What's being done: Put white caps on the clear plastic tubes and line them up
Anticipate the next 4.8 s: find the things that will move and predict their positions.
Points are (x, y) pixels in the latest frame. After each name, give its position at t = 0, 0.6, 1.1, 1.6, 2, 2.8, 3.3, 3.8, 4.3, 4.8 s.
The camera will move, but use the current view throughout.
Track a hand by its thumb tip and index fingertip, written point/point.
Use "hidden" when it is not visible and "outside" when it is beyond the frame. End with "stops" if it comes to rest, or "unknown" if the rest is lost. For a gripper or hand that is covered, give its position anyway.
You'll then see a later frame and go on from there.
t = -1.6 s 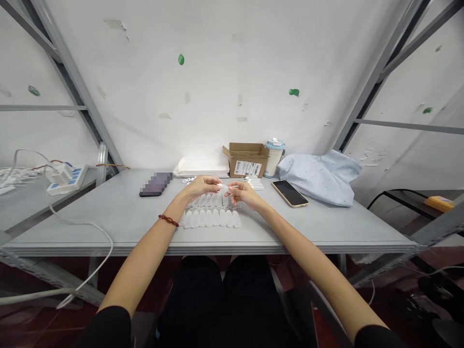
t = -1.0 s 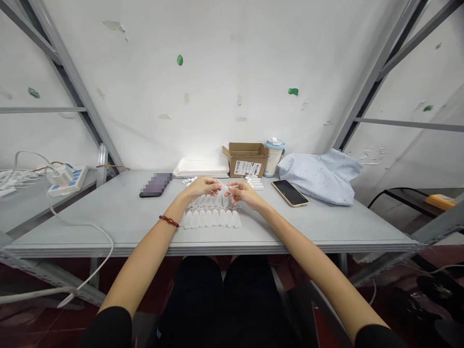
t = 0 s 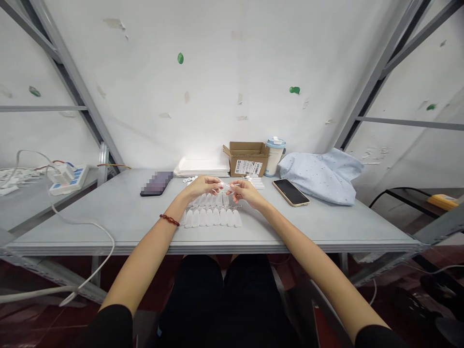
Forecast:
clear plastic tube: (227, 187) (226, 185) (227, 187) (227, 185) (227, 185) (228, 185) (229, 187) (228, 185) (229, 188) (245, 175)
small white cap: (221, 184) (220, 184) (222, 186) (221, 184) (221, 185) (222, 185) (223, 186) (221, 185) (223, 188) (238, 173)
left hand: (224, 185)/(224, 187) (226, 180)/(220, 189) (226, 187)/(223, 188) (225, 180)/(223, 190) (226, 181)/(222, 192) (227, 185)/(223, 191) (227, 188)/(224, 193) (226, 180)/(222, 191) (227, 189)/(222, 196) (199, 179)/(201, 180)
right hand: (227, 184)/(229, 186) (227, 185)/(230, 185) (229, 185)/(230, 188) (229, 184)/(229, 184) (229, 185)/(229, 186) (230, 183)/(231, 186) (230, 181)/(234, 189) (228, 184)/(228, 184) (229, 185)/(234, 192) (246, 173)/(247, 177)

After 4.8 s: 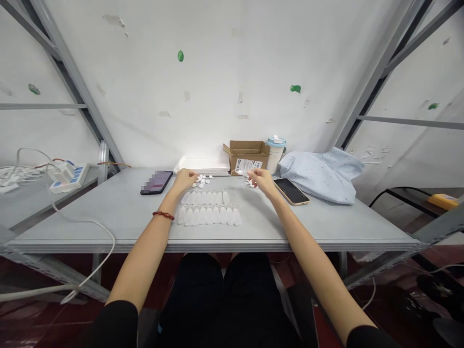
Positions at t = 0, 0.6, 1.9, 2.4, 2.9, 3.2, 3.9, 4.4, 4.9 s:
clear plastic tube: (245, 174) (255, 188) (258, 187) stops
small white cap: (239, 172) (249, 188) (252, 188) (254, 189) (254, 189) (254, 189) hidden hidden hidden
clear plastic tube: (226, 197) (226, 197) (226, 197) (226, 197) (229, 197) (233, 190) (224, 189) stops
small white cap: hidden hidden hidden (206, 177) (209, 178) (212, 179) (219, 183) stops
left hand: (200, 178)/(201, 179) (203, 187)/(205, 186) (206, 187)/(206, 189) (207, 179)/(206, 177) (212, 179)/(208, 178) (215, 180)/(213, 179) (221, 184)/(221, 185) stops
right hand: (246, 172)/(247, 176) (254, 186)/(259, 190) (257, 189)/(263, 184) (228, 195)/(225, 198) (228, 195)/(226, 200) (230, 193)/(227, 193) (230, 196)/(224, 200) (230, 190)/(226, 194) (230, 187)/(228, 188)

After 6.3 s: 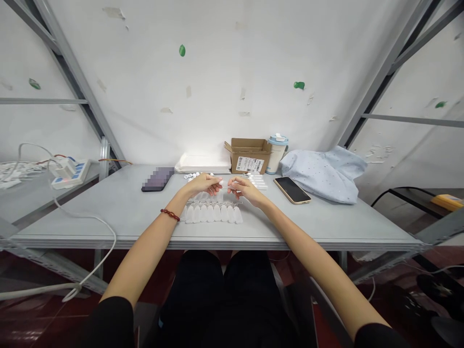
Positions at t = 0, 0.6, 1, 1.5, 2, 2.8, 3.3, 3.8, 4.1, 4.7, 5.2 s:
clear plastic tube: (226, 185) (226, 185) (226, 185) (228, 185) (229, 185) (228, 184) (228, 184) (230, 186) (231, 187) (233, 184) (256, 181)
small white cap: (221, 182) (221, 182) (221, 183) (221, 184) (223, 184) (222, 183) (223, 184) (225, 186) (226, 187) (227, 184) (251, 180)
left hand: (225, 179)/(221, 188) (225, 179)/(221, 189) (225, 184)/(223, 188) (227, 181)/(222, 190) (228, 186)/(224, 188) (227, 185)/(222, 190) (228, 183)/(223, 191) (227, 190)/(223, 193) (228, 189)/(226, 191) (229, 185)/(226, 190) (198, 178)/(199, 179)
right hand: (230, 184)/(229, 186) (230, 185)/(229, 186) (230, 185)/(230, 187) (227, 188)/(228, 184) (230, 184)/(234, 193) (230, 183)/(235, 193) (231, 181)/(232, 190) (229, 180)/(239, 189) (230, 179)/(238, 189) (231, 182)/(235, 192) (255, 182)/(256, 184)

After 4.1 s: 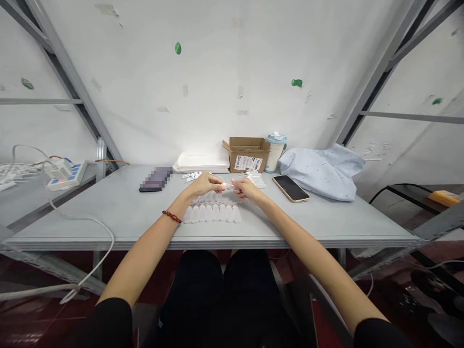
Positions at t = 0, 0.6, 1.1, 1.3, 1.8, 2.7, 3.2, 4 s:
clear plastic tube: (230, 187) (231, 183) (254, 180) (257, 186) (260, 188) stops
small white cap: (224, 187) (225, 183) (249, 179) (252, 186) (255, 189) stops
left hand: (226, 188)/(225, 190) (227, 184)/(224, 189) (196, 177)/(197, 179) (200, 180)/(202, 180) (204, 185)/(207, 184) (208, 176)/(207, 175) (211, 178)/(211, 176) (215, 179)/(212, 177)
right hand: (229, 178)/(237, 189) (230, 182)/(234, 191) (253, 181)/(254, 183) (257, 186)/(258, 186) (260, 191)/(262, 188) (241, 182)/(241, 182) (222, 192)/(217, 196) (225, 191)/(224, 195)

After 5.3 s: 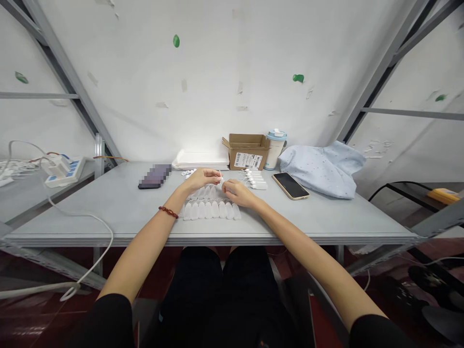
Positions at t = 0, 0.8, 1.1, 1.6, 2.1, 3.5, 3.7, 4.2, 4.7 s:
right hand: (227, 192)/(224, 194) (226, 191)/(223, 194) (227, 190)/(223, 194) (226, 185)/(225, 188) (224, 181)/(225, 186) (226, 180)/(225, 184) (225, 182)/(226, 182) (226, 181)/(228, 180) (224, 178)/(225, 183)

